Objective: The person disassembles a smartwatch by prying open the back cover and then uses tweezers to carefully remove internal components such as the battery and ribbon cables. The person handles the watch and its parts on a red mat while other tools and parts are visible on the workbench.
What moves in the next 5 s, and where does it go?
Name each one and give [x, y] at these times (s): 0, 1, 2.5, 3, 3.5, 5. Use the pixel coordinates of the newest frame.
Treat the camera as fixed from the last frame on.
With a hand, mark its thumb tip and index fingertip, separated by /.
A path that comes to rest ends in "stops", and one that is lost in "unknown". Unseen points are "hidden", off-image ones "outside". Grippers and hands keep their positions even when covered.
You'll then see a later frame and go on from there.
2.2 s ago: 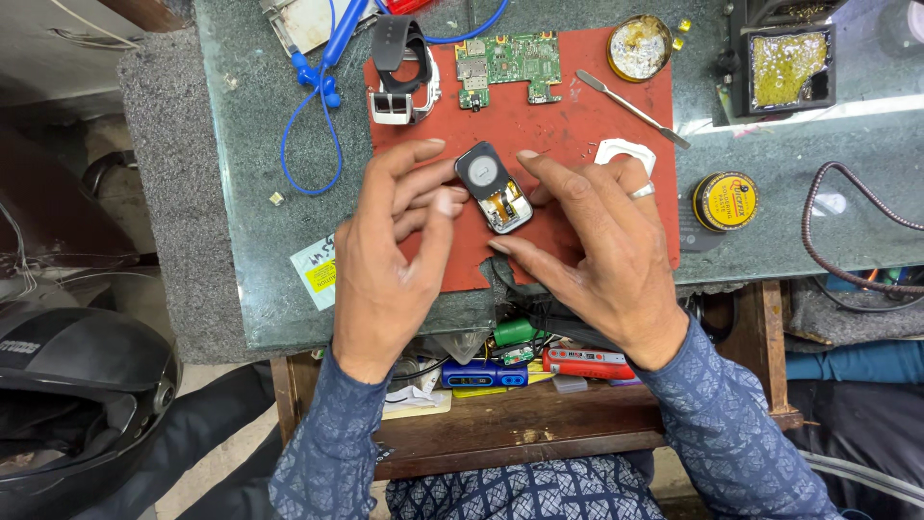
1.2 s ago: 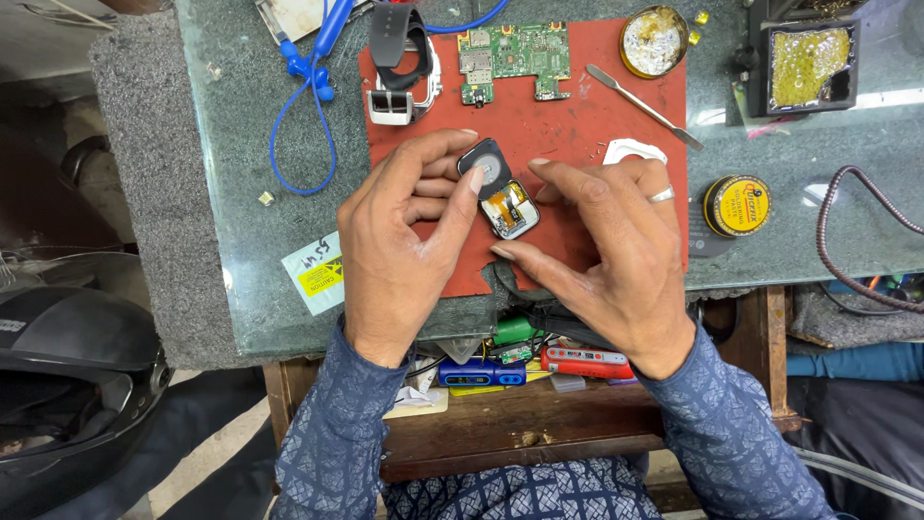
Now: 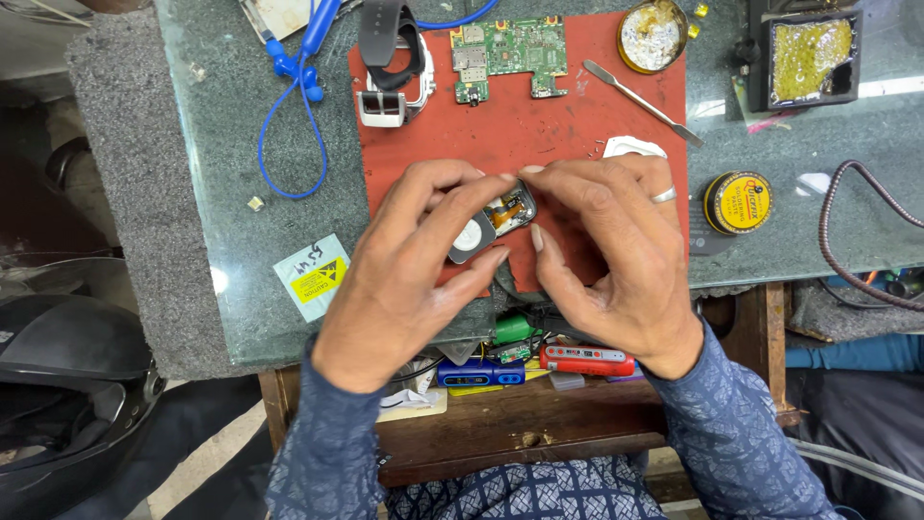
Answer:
opened smartwatch body with attached display: [491, 221] [525, 209] [514, 214] [512, 213] [511, 215] [518, 219]
thin metal pry tool: [642, 101] [642, 101] [646, 108] [617, 176] [588, 244] [588, 239]
small silver watch battery: hidden [501, 213] [489, 227] [488, 228] [486, 229] [494, 237]
left hand: [505, 257]/[504, 182] [512, 242]/[511, 153] [505, 255]/[506, 186] [503, 253]/[506, 176] [503, 253]/[503, 176] [504, 256]/[515, 189]
right hand: [543, 225]/[536, 171] [577, 203]/[572, 182] [674, 135]/[668, 116] [672, 162]/[685, 164] [558, 241]/[577, 231] [563, 238]/[586, 228]

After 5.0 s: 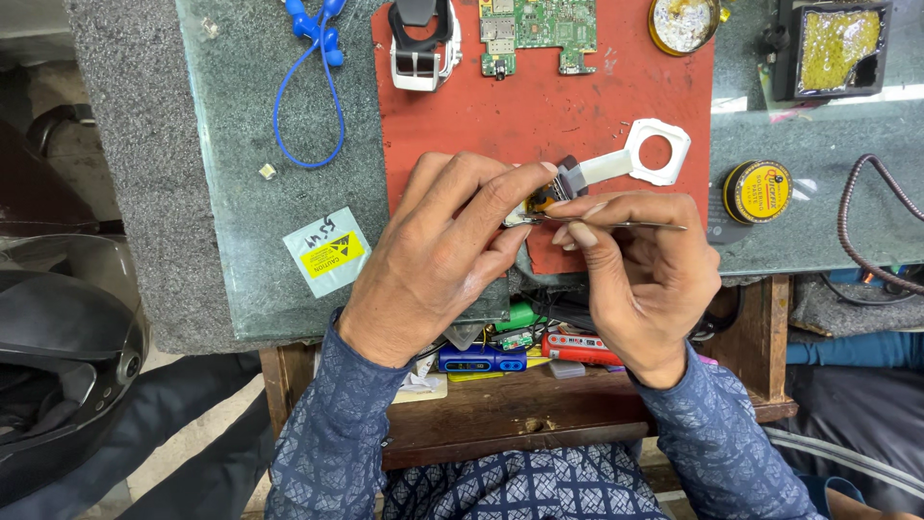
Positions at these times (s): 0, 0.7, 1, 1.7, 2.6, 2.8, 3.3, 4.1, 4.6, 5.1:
left hand: [523, 237]/[545, 164] [525, 243]/[545, 169] [528, 239]/[547, 171] [526, 240]/[544, 177] [526, 241]/[530, 193] [521, 243]/[515, 208] [517, 229]/[517, 209] [517, 234]/[512, 211] stops

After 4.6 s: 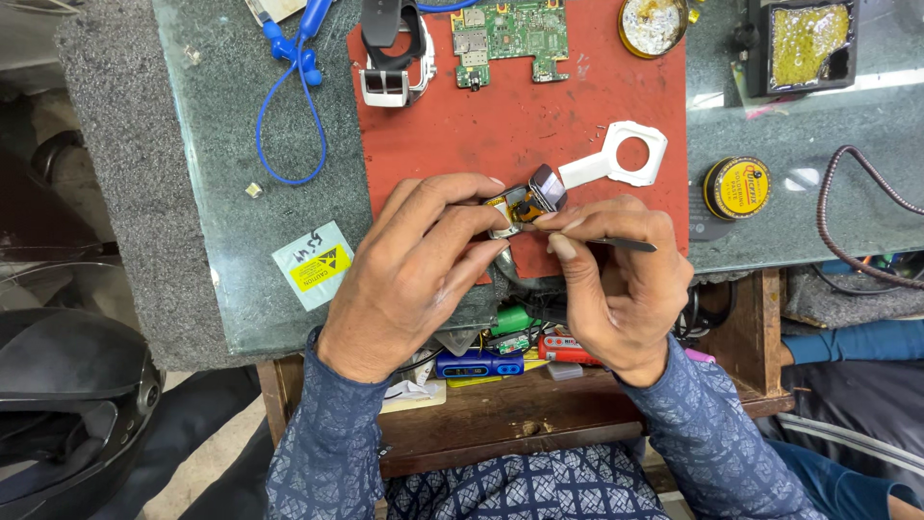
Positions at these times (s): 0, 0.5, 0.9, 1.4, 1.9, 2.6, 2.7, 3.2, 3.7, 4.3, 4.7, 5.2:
thin metal pry tool: [589, 237] [586, 238] [586, 239] [586, 239] [586, 239] [584, 237] [586, 239] [584, 263] [564, 255] [577, 248] stops
left hand: [497, 247]/[491, 219] [488, 237]/[489, 222] [483, 225]/[476, 215] [436, 188]/[423, 187] [420, 180]/[414, 163] [497, 248]/[493, 176] [493, 248]/[491, 179] [496, 248]/[492, 186] [496, 250]/[496, 187] [498, 247]/[490, 187] stops
right hand: [558, 233]/[583, 226] [554, 234]/[577, 227] [555, 234]/[578, 227] [555, 232]/[578, 225] [552, 235]/[575, 228] [554, 235]/[584, 222] [556, 235]/[582, 225] [560, 254]/[578, 254] [551, 252]/[554, 239] [549, 240]/[558, 230] stops

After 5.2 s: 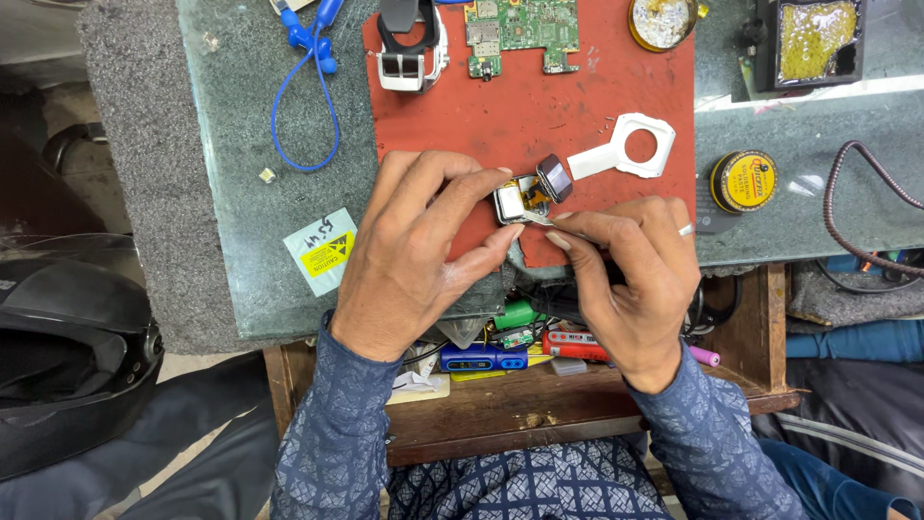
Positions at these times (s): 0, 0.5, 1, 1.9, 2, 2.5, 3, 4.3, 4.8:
thin metal pry tool: [582, 235] [583, 236] [582, 234] [566, 233] [566, 235] [532, 228] [533, 230] hidden hidden
left hand: [509, 234]/[497, 170] [512, 233]/[500, 172] [512, 233]/[500, 175] [499, 225]/[506, 176] [498, 233]/[506, 181] [502, 240]/[506, 182] [513, 232]/[495, 195] [485, 227]/[488, 212] [505, 221]/[487, 217]
right hand: [562, 228]/[567, 223] [561, 228]/[573, 224] [559, 224]/[573, 222] [554, 225]/[562, 217] [551, 228]/[556, 220] [578, 240]/[553, 216] [578, 237]/[553, 220] [574, 229]/[567, 219] [571, 229]/[566, 226]

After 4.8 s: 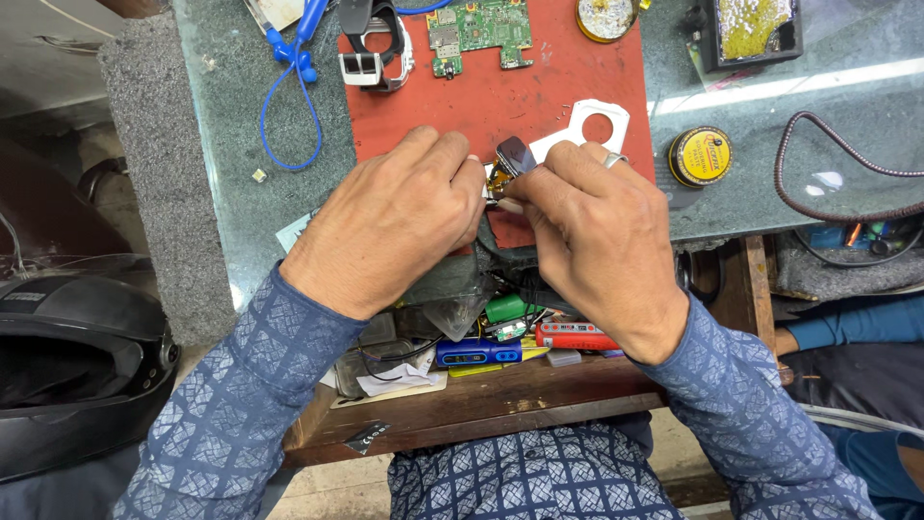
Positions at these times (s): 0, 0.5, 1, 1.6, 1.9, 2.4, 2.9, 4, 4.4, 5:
opened smartwatch body with attached display: [502, 173] [501, 175] [500, 179] [496, 180] [496, 179] [497, 176] [490, 174] stops
thin metal pry tool: hidden [495, 202] [495, 204] [495, 198] [497, 198] [499, 198] [511, 193] [538, 214] [532, 225] [531, 233]
small silver watch battery: [485, 182] [482, 182] [479, 179] [477, 172] [476, 166] [473, 172] [461, 168] [457, 163] [457, 172] [459, 186]
left hand: [465, 196]/[448, 192] [459, 199]/[457, 169] [476, 201]/[468, 166] [468, 185]/[457, 169] [467, 168]/[462, 148] [469, 181]/[468, 152] [463, 183]/[452, 159] [457, 180]/[449, 149] [452, 185]/[447, 160] [451, 200]/[445, 176]
right hand: [527, 200]/[521, 196] [528, 201]/[519, 194] [524, 203]/[524, 199] [527, 204]/[524, 200] [526, 205]/[519, 202] [533, 215]/[513, 196] [544, 197]/[526, 184] [513, 209]/[509, 190] [511, 218]/[504, 202] [508, 223]/[499, 205]

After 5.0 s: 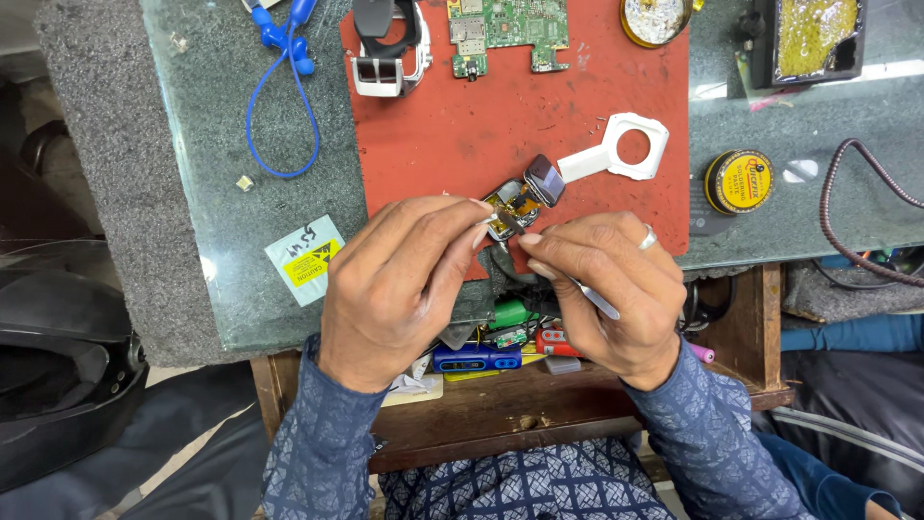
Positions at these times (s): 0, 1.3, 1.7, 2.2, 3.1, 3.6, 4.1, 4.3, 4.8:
opened smartwatch body with attached display: [521, 202] [516, 195] [517, 195] [517, 196] [519, 202] [520, 211] [528, 213] [529, 224] [531, 221]
thin metal pry tool: [564, 270] [560, 270] [561, 271] [565, 271] [590, 275] [602, 260] [651, 256] [648, 202] [582, 171]
small silver watch battery: [489, 218] [496, 227] [498, 228] [495, 228] [486, 226] [497, 235] [513, 247] [511, 252] [497, 248]
left hand: [478, 231]/[475, 208] [489, 260]/[488, 230] [489, 258]/[491, 228] [482, 269]/[490, 233] [485, 237]/[477, 214] [489, 255]/[491, 224] [510, 270]/[509, 227] [525, 276]/[504, 230] [508, 260]/[499, 236]
right hand: [537, 254]/[533, 239] [537, 252]/[532, 236] [540, 253]/[534, 236] [542, 254]/[535, 236] [560, 252]/[564, 247] [564, 237]/[569, 218] [624, 235]/[610, 220] [610, 216]/[605, 185] [564, 241]/[541, 185]

